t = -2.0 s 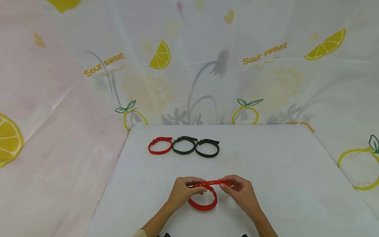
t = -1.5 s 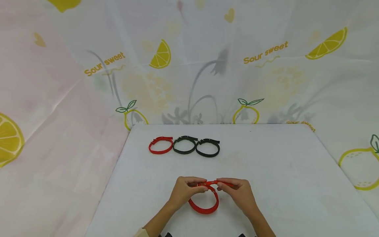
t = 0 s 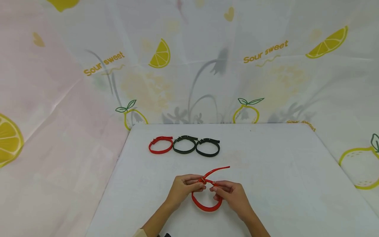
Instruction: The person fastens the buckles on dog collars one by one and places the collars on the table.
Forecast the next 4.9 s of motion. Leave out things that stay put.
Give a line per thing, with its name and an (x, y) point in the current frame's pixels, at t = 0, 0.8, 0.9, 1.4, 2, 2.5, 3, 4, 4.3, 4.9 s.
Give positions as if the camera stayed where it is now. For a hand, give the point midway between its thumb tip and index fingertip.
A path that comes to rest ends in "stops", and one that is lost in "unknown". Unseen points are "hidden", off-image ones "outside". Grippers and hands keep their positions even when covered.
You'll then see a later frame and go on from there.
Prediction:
red dog collar: (207, 196) (211, 191) (211, 191) (211, 196) (209, 206) (214, 204) (214, 205) (219, 206) stops
left hand: (199, 181) (196, 184) (195, 184) (200, 179) (207, 179) (201, 179) (199, 181) (200, 188) stops
right hand: (211, 187) (217, 183) (219, 183) (217, 185) (211, 193) (213, 188) (211, 186) (213, 185) (213, 186) (211, 190)

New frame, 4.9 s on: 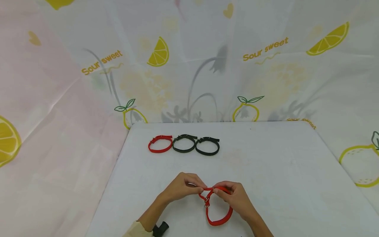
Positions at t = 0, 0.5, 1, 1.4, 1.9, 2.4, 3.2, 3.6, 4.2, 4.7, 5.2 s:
red dog collar: (219, 207) (218, 199) (215, 191) (212, 190) (213, 193) (213, 195) (212, 192) (212, 194) (209, 196) (206, 193) (204, 190)
left hand: (201, 190) (203, 181) (201, 189) (198, 187) (199, 190) (198, 190) (197, 189) (197, 189) (194, 188) (191, 187) (188, 185)
right hand: (211, 189) (214, 183) (218, 178) (219, 180) (216, 179) (219, 182) (217, 180) (219, 180) (224, 185) (221, 187) (215, 188)

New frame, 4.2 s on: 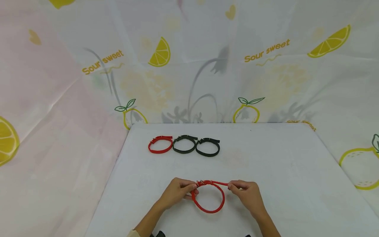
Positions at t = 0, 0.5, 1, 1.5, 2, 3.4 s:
red dog collar: (209, 197) (206, 194) (205, 191) (198, 186) (175, 173) hidden
left hand: (194, 190) (192, 189) (189, 186) (181, 182) (159, 171) unknown
right hand: (224, 186) (221, 188) (216, 189) (208, 184) (185, 171) unknown

